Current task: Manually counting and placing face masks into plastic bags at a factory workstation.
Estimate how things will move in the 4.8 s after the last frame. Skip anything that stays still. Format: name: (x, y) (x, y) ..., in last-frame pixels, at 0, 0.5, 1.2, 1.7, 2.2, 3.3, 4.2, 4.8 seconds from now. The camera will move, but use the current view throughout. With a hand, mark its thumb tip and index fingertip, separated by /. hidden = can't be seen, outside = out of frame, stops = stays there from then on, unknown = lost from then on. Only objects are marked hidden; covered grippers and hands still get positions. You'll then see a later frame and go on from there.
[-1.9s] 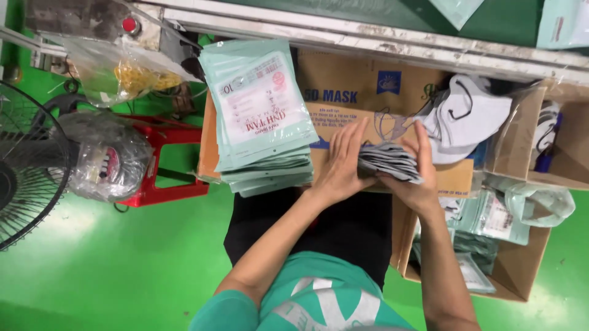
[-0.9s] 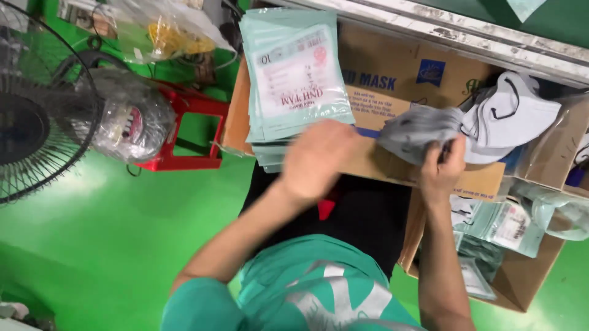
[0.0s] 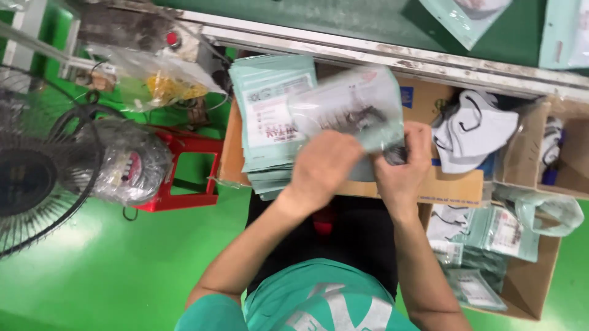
stack of grey face masks: (368, 143) (387, 142) (429, 174) (428, 205) (417, 214) hidden hidden hidden
mint green printed plastic bag: (348, 110) (359, 98) (426, 171) (438, 190) (424, 199) (496, 50) stops
stack of grey face masks: hidden hidden hidden hidden hidden (351, 93) (400, 172) (413, 151)
mint green printed plastic bag: (271, 110) (271, 110) (271, 110) (271, 110) (271, 110) (271, 110) (271, 110) (280, 121)
left hand: (343, 152)/(348, 140) (383, 150)/(374, 130) (417, 175)/(427, 135) (402, 178)/(399, 169) (407, 183)/(405, 179) (351, 126)/(347, 77) (391, 181)/(370, 125) (297, 165)/(296, 157)
right hand: (373, 143)/(386, 132) (411, 156)/(421, 138) (446, 188)/(463, 171) (491, 178)/(496, 173) (452, 184)/(453, 186) (379, 119)/(368, 86) (384, 185)/(433, 138) (435, 151)/(427, 139)

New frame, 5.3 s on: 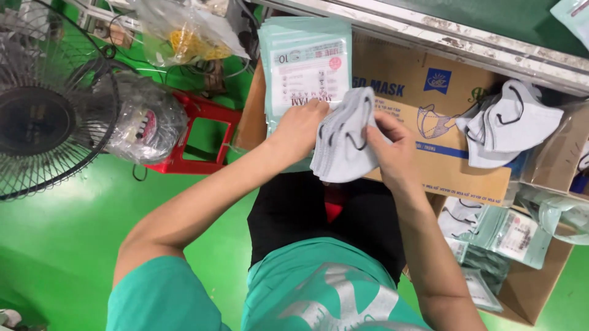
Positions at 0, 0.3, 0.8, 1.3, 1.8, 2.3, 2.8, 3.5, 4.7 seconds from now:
stack of grey face masks: (346, 136) (356, 137) (414, 134) (409, 121) (437, 174) (443, 203) (438, 187) outside hidden
mint green printed plastic bag: (308, 78) (312, 91) (414, 93) (392, 94) (419, 171) (435, 190) (428, 177) outside outside
stack of grey face masks: hidden hidden hidden hidden hidden hidden hidden outside (443, 154)
left hand: (324, 128)/(326, 121) (324, 131)/(331, 122) (384, 139)/(367, 120) (398, 147)/(390, 130) (437, 166)/(450, 139) (417, 161)/(418, 155) (432, 169)/(435, 164) (411, 144)/(403, 90) (414, 171)/(418, 113)
right hand: (366, 131)/(363, 115) (370, 131)/(366, 123) (440, 134)/(444, 142) (419, 155)/(416, 147) (441, 181)/(450, 175) (515, 169)/(518, 171) (462, 177)/(463, 179) outside (409, 174)/(476, 123)

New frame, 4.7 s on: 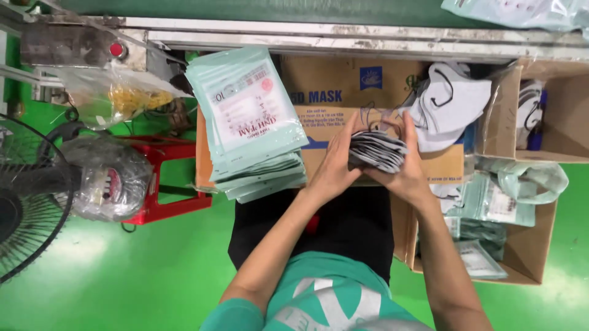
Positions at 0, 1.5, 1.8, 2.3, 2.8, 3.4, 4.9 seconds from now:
stack of grey face masks: (377, 151) (372, 139) (356, 128) (335, 135) (299, 154) (372, 154) hidden
mint green printed plastic bag: (248, 106) (248, 106) (246, 110) (243, 105) (254, 112) (359, 112) (309, 208)
left hand: (367, 168)/(354, 114) (285, 166)/(282, 157) (267, 151)/(270, 146) (262, 148)/(265, 144) (276, 146)/(277, 135) (322, 156)/(302, 132) (309, 207)/(307, 196)
right hand: (363, 172)/(408, 112) (387, 144)/(390, 136) (383, 122)/(379, 107) (364, 124)/(356, 107) (310, 140)/(320, 117) (382, 148)/(390, 137) unknown

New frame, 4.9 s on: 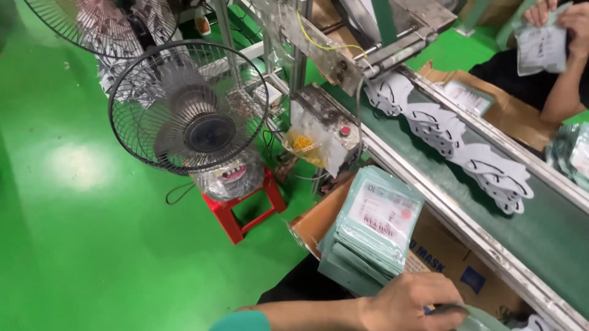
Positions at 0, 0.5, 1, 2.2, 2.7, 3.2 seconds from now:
mint green printed plastic bag: (479, 320) (485, 315) (491, 310) outside hidden hidden
stack of grey face masks: (495, 177) (495, 177) (495, 177) outside outside outside
left hand: (460, 319)/(453, 310) (440, 287)/(438, 284) (469, 304)/(468, 291) outside/(522, 307) outside/(481, 287) (441, 291)/(463, 288)

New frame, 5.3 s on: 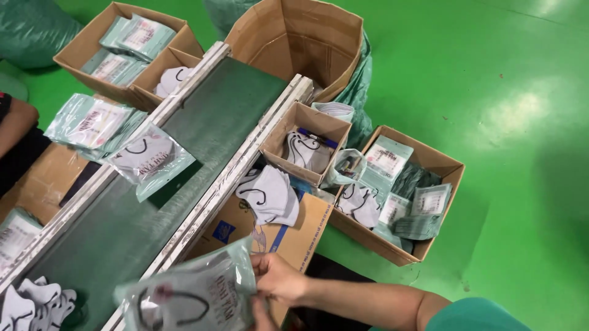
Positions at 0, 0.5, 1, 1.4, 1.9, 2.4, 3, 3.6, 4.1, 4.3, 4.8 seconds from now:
stack of grey face masks: (198, 299) (237, 301) (281, 304) (253, 297) (116, 174) (116, 174) hidden hidden hidden hidden hidden
mint green printed plastic bag: (191, 292) (243, 287) (271, 308) (262, 278) (202, 174) stops
stack of grey face masks: (39, 305) (39, 305) (39, 305) (39, 305) (39, 305) outside (241, 283) (250, 291) (259, 260) (261, 261) (249, 271)
right hand: (243, 287)/(233, 278) (255, 304)/(247, 297) (274, 261)/(265, 252) (264, 264)/(262, 259) (151, 248)/(100, 263) (176, 282)/(145, 291) (280, 277)/(251, 229) (279, 283)/(252, 234) (287, 231)/(280, 222) (286, 232)/(277, 225) (286, 245)/(275, 230)

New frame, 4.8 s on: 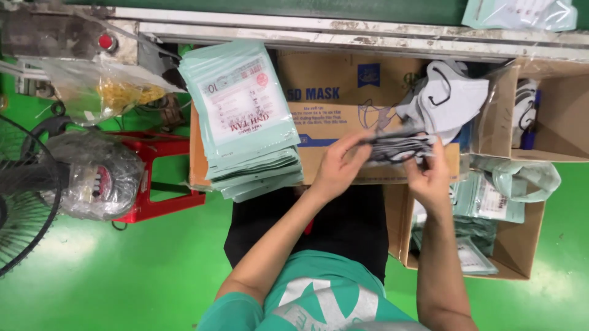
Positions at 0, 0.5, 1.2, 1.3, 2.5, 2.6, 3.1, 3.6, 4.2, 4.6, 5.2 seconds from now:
stack of grey face masks: (399, 148) (372, 142) (362, 129) (353, 132) (316, 150) (323, 146) (342, 144) (354, 129) (358, 191) (343, 200) hidden
mint green printed plastic bag: (241, 101) (241, 101) (249, 102) (250, 101) (295, 123) (314, 115) (325, 92) (362, 118) (379, 174) (364, 184) outside
left hand: (366, 147)/(370, 136) (365, 161)/(354, 111) (272, 142)/(273, 137) (275, 139)/(277, 136) (297, 161)/(295, 152) (326, 166)/(323, 160) (338, 146)/(328, 126) (394, 209)/(397, 193) (340, 185)/(339, 169) (336, 175)/(332, 170) (292, 157)/(284, 111)
right hand: (405, 159)/(418, 140) (366, 163)/(398, 118) (387, 124)/(379, 116) (381, 125)/(371, 117) (340, 145)/(348, 137) (348, 138)/(357, 135) (375, 133)/(382, 112) (400, 151)/(403, 145) (442, 166)/(439, 167) (410, 159)/(412, 162) (501, 57)/(539, 27)

